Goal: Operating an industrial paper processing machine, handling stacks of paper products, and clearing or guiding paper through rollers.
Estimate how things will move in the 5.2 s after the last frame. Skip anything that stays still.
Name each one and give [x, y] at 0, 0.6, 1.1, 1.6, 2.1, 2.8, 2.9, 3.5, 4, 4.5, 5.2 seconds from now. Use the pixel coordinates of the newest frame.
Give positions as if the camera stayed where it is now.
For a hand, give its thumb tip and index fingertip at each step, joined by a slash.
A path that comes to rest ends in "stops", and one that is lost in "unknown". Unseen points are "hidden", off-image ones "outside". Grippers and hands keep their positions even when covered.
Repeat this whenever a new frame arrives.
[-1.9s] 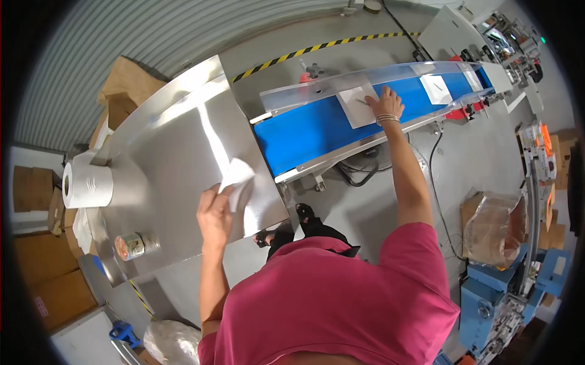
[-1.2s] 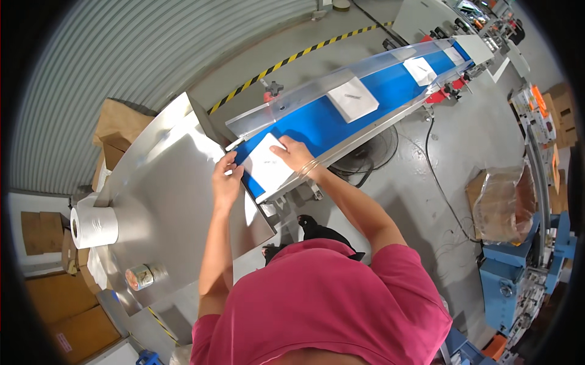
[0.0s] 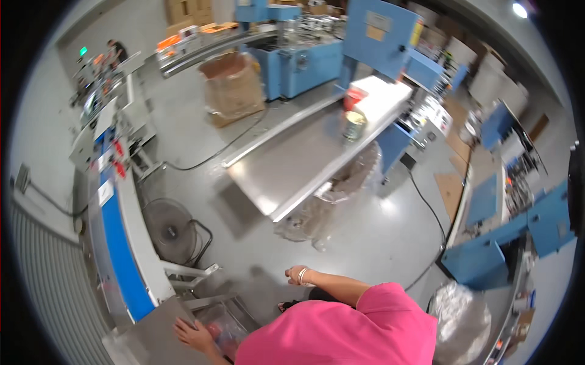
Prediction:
long stack of white napkins: [384, 102] [384, 102] [384, 102] [384, 102] [379, 99] [363, 114] [360, 116] stops
can with pale yellow top: [354, 126] [354, 126] [354, 126] [354, 126] [345, 124] [315, 124] stops
left hand: [196, 323]/[176, 319] [286, 264]/[275, 257] [352, 160]/[352, 153] [334, 133]/[327, 125] [349, 137]/[335, 120] [328, 144]/[317, 134] [346, 147]/[333, 134] [360, 133]/[340, 126] [359, 135]/[340, 127] [358, 135]/[341, 128] [360, 130]/[341, 128]
right hand: [289, 283]/[287, 276] [394, 237]/[391, 237] [533, 175]/[527, 167] [488, 90]/[482, 96] [376, 108]/[368, 101] [354, 136]/[354, 131] [356, 140]/[354, 132] [395, 104]/[396, 98] [395, 105]/[395, 98] [396, 103]/[395, 98] [389, 99]/[391, 99]

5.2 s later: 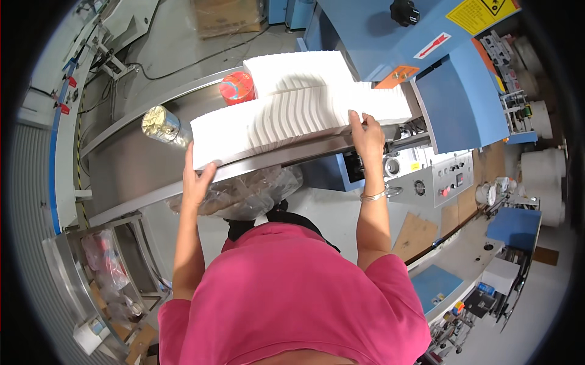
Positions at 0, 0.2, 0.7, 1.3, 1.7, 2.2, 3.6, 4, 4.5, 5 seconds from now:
long stack of white napkins: [272, 126] [270, 124] [263, 126] [172, 148] [178, 144] [181, 142] [168, 151] [146, 166] [145, 167] [103, 163]
can with pale yellow top: [165, 126] [165, 126] [165, 126] [165, 126] [157, 114] [167, 100] [324, 113] stops
left hand: [211, 162]/[194, 142] [195, 141]/[200, 133] [211, 145]/[200, 130] [127, 175]/[125, 167] [130, 174]/[125, 165] [129, 176]/[123, 167] [122, 178]/[123, 171] [97, 181]/[107, 172] [109, 181]/[115, 173] [83, 199]/[83, 185]
right hand: [351, 114]/[367, 114] [348, 113]/[361, 117] [327, 122]/[340, 119] [211, 140]/[225, 116] [157, 121]/[173, 90] [162, 120]/[190, 68] [206, 125]/[219, 105] [202, 124]/[202, 131] [178, 154]/[202, 136] [126, 146]/[141, 114]

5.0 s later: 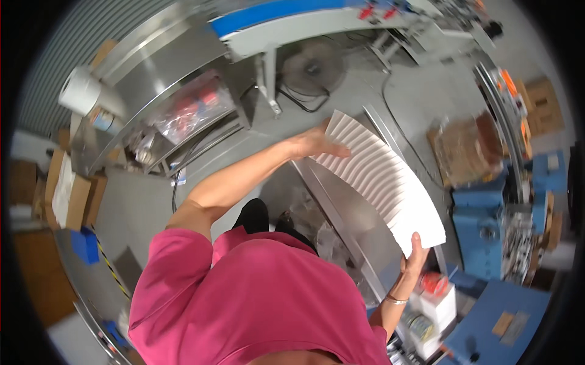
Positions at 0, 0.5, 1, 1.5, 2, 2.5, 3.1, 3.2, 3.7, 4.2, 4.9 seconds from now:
long stack of white napkins: [388, 182] [224, 56] [156, 68] [156, 68] [158, 74] [147, 83] [149, 65] [150, 65] [149, 67] [146, 62] [144, 65]
small white napkin bundle: hidden hidden hidden hidden hidden hidden hidden hidden [187, 21] [199, 25] outside
left hand: [349, 156]/[342, 120] [170, 72]/[172, 65] [124, 84]/[127, 97] [168, 76]/[180, 90] [219, 45]/[226, 59] [207, 48]/[203, 60] [196, 52]/[185, 43] [193, 54]/[186, 44] [191, 54]/[189, 45] [191, 52]/[183, 45] [190, 54]/[189, 46]
right hand: [414, 235]/[428, 221] [286, 55]/[311, 35] [184, 28]/[192, 37] [138, 49]/[145, 39] [115, 109]/[111, 110] [172, 29]/[164, 29] [202, 47]/[188, 41] [202, 46]/[187, 40] [206, 44]/[196, 39] [215, 44]/[211, 44] [204, 45]/[196, 41]

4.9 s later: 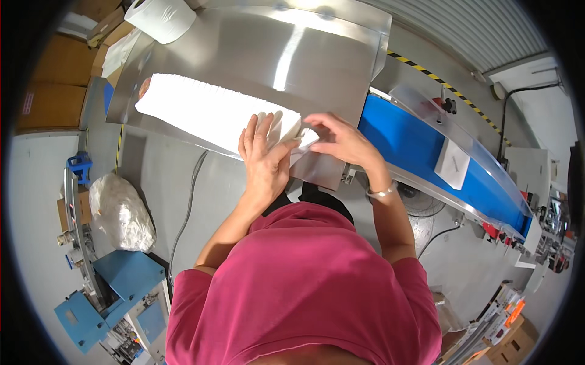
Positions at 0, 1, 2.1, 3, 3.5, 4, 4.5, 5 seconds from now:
long stack of white napkins: [218, 112] [214, 110] [207, 106] [201, 105] [203, 103] [200, 103] [198, 105] [195, 105]
small white napkin bundle: [306, 141] [458, 168] [458, 168] hidden hidden hidden hidden hidden
small white napkin bundle: hidden [290, 132] [505, 205] [505, 205] [505, 205] hidden hidden hidden
small white napkin bundle: hidden hidden [275, 124] [505, 203] stops
small white napkin bundle: hidden hidden hidden [294, 130] [495, 200] stops
small white napkin bundle: hidden hidden hidden hidden hidden [356, 129] [437, 159] [437, 159]
small white napkin bundle: hidden hidden hidden hidden hidden hidden [225, 104] [373, 127]
left hand: [286, 150]/[293, 140] [279, 148]/[284, 128] [265, 134]/[265, 118] [259, 131]/[258, 116] [261, 134]/[266, 121] [253, 132]/[253, 116] [255, 131]/[262, 121] [242, 129]/[244, 115]
right hand: [317, 142]/[316, 120] [308, 145]/[303, 123] [325, 127]/[328, 119] [331, 124]/[334, 119] [343, 124]/[349, 100] [375, 124]/[381, 126] [288, 127]/[283, 102] [395, 126]/[400, 128]

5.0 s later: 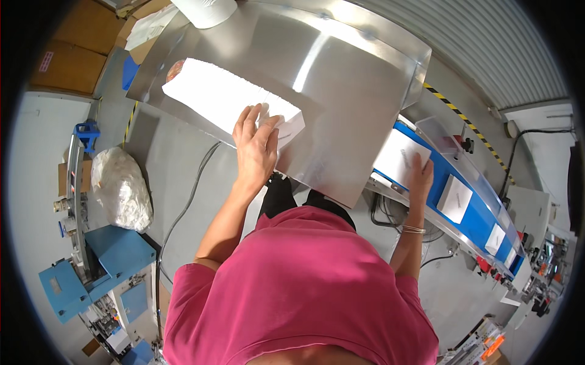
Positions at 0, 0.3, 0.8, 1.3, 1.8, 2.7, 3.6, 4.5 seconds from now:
long stack of white napkins: [230, 100] [231, 101] [230, 100] [222, 98] [223, 95] [220, 95] stops
small white napkin bundle: [402, 157] [479, 240] [479, 240] [479, 240] [479, 240] [479, 240] [479, 240] hidden
small white napkin bundle: hidden [294, 134] [370, 145] [488, 243] stops
small white napkin bundle: hidden hidden hidden [269, 120] [387, 149] [459, 205] stops
small white napkin bundle: hidden hidden hidden hidden hidden [381, 145] [422, 167] [422, 167]
small white napkin bundle: hidden hidden hidden hidden hidden hidden [159, 98] [488, 219]
left hand: [273, 134]/[279, 120] [276, 136]/[284, 125] [266, 131]/[271, 114] [271, 132]/[278, 120] [265, 124]/[270, 112] [255, 121]/[260, 106] [258, 123]/[269, 111] [254, 119]/[261, 107]
right hand: [414, 155]/[419, 157] [369, 143]/[379, 125] [388, 144]/[392, 148] [324, 136]/[327, 113] [407, 151]/[412, 155] [395, 143]/[400, 145] [288, 119]/[288, 99] [396, 138]/[411, 128]

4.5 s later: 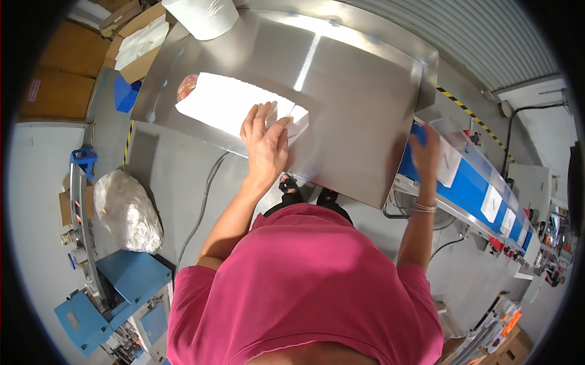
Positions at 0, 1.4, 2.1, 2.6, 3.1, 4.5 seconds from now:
long stack of white napkins: [240, 108] [231, 103] [233, 104] [227, 100] [231, 102] [224, 97]
small white napkin bundle: [298, 123] [501, 201] [501, 201] [501, 201] [501, 201] hidden
small white napkin bundle: hidden [294, 119] [432, 151] [472, 182] stops
small white napkin bundle: hidden hidden hidden [294, 116] [433, 152] [502, 210]
left hand: [282, 133]/[289, 120] [279, 131]/[283, 121] [265, 125]/[271, 110] [261, 123]/[259, 103] [258, 121]/[262, 109] [259, 121]/[261, 104]
right hand: [412, 138]/[425, 127] [297, 126]/[294, 108] [435, 146]/[451, 144] [306, 125]/[309, 112] [426, 136]/[448, 136] [280, 119]/[279, 96]

